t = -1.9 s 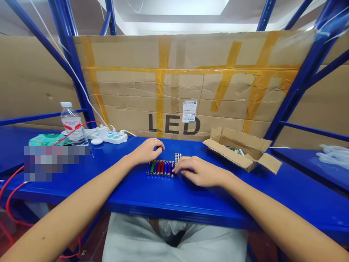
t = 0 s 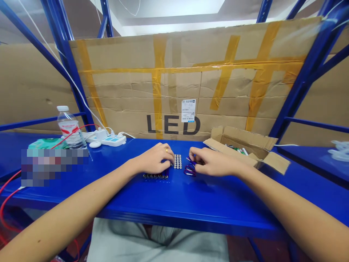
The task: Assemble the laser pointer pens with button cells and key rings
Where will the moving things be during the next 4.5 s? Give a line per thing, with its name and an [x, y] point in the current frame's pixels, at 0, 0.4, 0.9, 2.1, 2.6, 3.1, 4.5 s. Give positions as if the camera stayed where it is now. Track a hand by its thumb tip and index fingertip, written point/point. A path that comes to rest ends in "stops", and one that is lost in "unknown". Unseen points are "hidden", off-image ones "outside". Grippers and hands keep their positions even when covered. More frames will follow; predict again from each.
blue laser pointer barrel: [190, 161] [191, 159] [191, 160] [192, 159] [215, 182] [204, 168] [201, 144]
left hand: [169, 162]/[173, 167] [169, 162]/[172, 168] [172, 154]/[170, 163] [175, 149]/[179, 152] [165, 143]/[166, 146] [161, 140]/[158, 145] [179, 152]/[182, 155]
right hand: [197, 168]/[196, 163] [197, 166]/[196, 161] [197, 167]/[197, 163] [193, 163]/[185, 154] [219, 186]/[207, 172] [202, 167]/[197, 159] [197, 145]/[195, 141]

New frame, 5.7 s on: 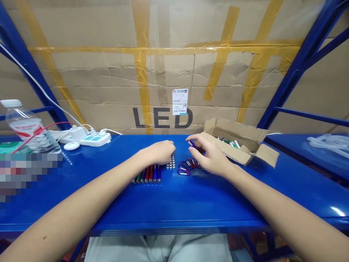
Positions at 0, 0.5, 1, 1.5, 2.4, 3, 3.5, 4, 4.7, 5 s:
left hand: [166, 153]/[171, 156] [162, 153]/[169, 155] [163, 155]/[172, 158] [160, 152]/[171, 155] [164, 146]/[169, 148] [162, 146]/[166, 147] [163, 151]/[166, 154] [167, 152]/[167, 153] [169, 151]/[168, 152] [170, 151]/[171, 153]

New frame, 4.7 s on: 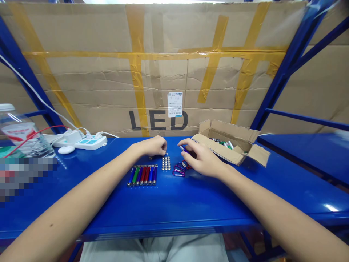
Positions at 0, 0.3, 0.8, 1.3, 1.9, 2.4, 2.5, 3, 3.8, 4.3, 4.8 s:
blue laser pointer barrel: [184, 149] [184, 149] [184, 148] [185, 147] [184, 149] [184, 149] [184, 149] [185, 147] [173, 136] [180, 141] [179, 143]
stack of silver button cells: [166, 154] [167, 153] [167, 152] [170, 163] [173, 183] stops
left hand: [164, 153]/[164, 154] [166, 153]/[166, 155] [164, 152]/[166, 154] [168, 186]/[171, 189] [168, 186]/[173, 187] [169, 186]/[174, 187] [169, 186]/[174, 186] [162, 152]/[166, 153] [153, 151]/[154, 152] [158, 149]/[162, 149] [154, 150]/[151, 151]
right hand: [183, 152]/[178, 148] [183, 152]/[178, 148] [184, 152]/[178, 147] [184, 150]/[180, 145] [184, 152]/[179, 147] [184, 152]/[179, 147] [184, 152]/[178, 147] [184, 150]/[178, 145] [172, 138]/[172, 136] [178, 144]/[178, 142] [178, 146]/[177, 145]

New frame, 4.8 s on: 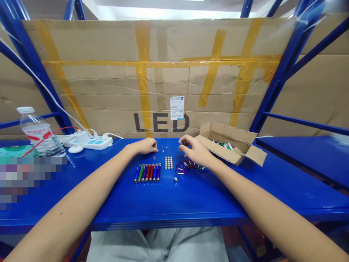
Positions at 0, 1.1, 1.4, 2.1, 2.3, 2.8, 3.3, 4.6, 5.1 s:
small silver button cells: [163, 150] [164, 149] [167, 149] [172, 143] [177, 145] [179, 144] hidden hidden hidden
left hand: [158, 150]/[155, 151] [164, 147]/[168, 146] [167, 150]/[170, 150] [171, 143]/[171, 143] [176, 145]/[177, 146] [175, 143]/[177, 142] [155, 151]/[159, 151] [169, 143]/[173, 143] [152, 157]/[153, 159]
right hand: [180, 146]/[180, 145] [181, 149]/[176, 149] [180, 150]/[175, 151] [179, 150]/[176, 150] [178, 151]/[175, 150] [179, 150]/[178, 148] [181, 152]/[177, 150] [180, 149]/[178, 148] [180, 148]/[176, 147]

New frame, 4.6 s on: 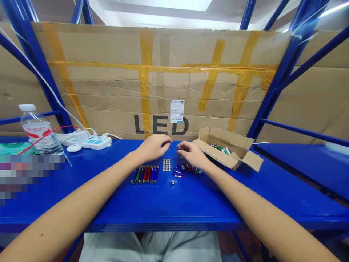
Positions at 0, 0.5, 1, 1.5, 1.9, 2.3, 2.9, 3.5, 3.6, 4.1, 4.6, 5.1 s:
left hand: [168, 145]/[171, 145] [150, 159]/[151, 160] [173, 146]/[174, 147] [176, 147]/[175, 147] [176, 149]/[176, 150] [176, 150]/[176, 151] [176, 149]/[177, 149] [175, 150]/[175, 151] stops

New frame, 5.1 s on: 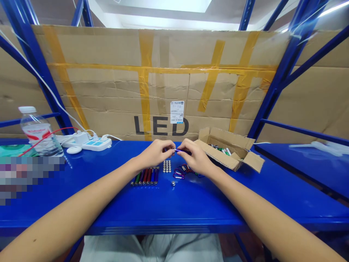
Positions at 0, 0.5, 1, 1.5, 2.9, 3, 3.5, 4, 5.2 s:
blue laser pointer barrel: [179, 151] [178, 153] [179, 154] [179, 153] [148, 138] [147, 138] [169, 148] [168, 147] [171, 152]
silver end cap with ring: [175, 151] [176, 153] [177, 153] [176, 151] [150, 132] [150, 133] [175, 149] [175, 148] [176, 152]
purple carabiner key ring: [178, 175] [178, 175] [178, 175] [178, 175] [177, 175] [179, 171] [179, 152] stops
left hand: [175, 151]/[175, 153] [176, 153]/[177, 156] [175, 153]/[176, 156] [173, 151]/[176, 151] [152, 132]/[154, 130] [152, 132]/[154, 130] [175, 151]/[176, 151] [177, 151]/[176, 153] [175, 153]/[175, 152]
right hand: [179, 151]/[179, 153] [177, 151]/[181, 156] [176, 151]/[183, 158] [177, 149]/[181, 157] [185, 181]/[186, 182] [186, 173]/[187, 174] [177, 151]/[181, 153] [178, 148]/[182, 151] [182, 153]/[183, 155]

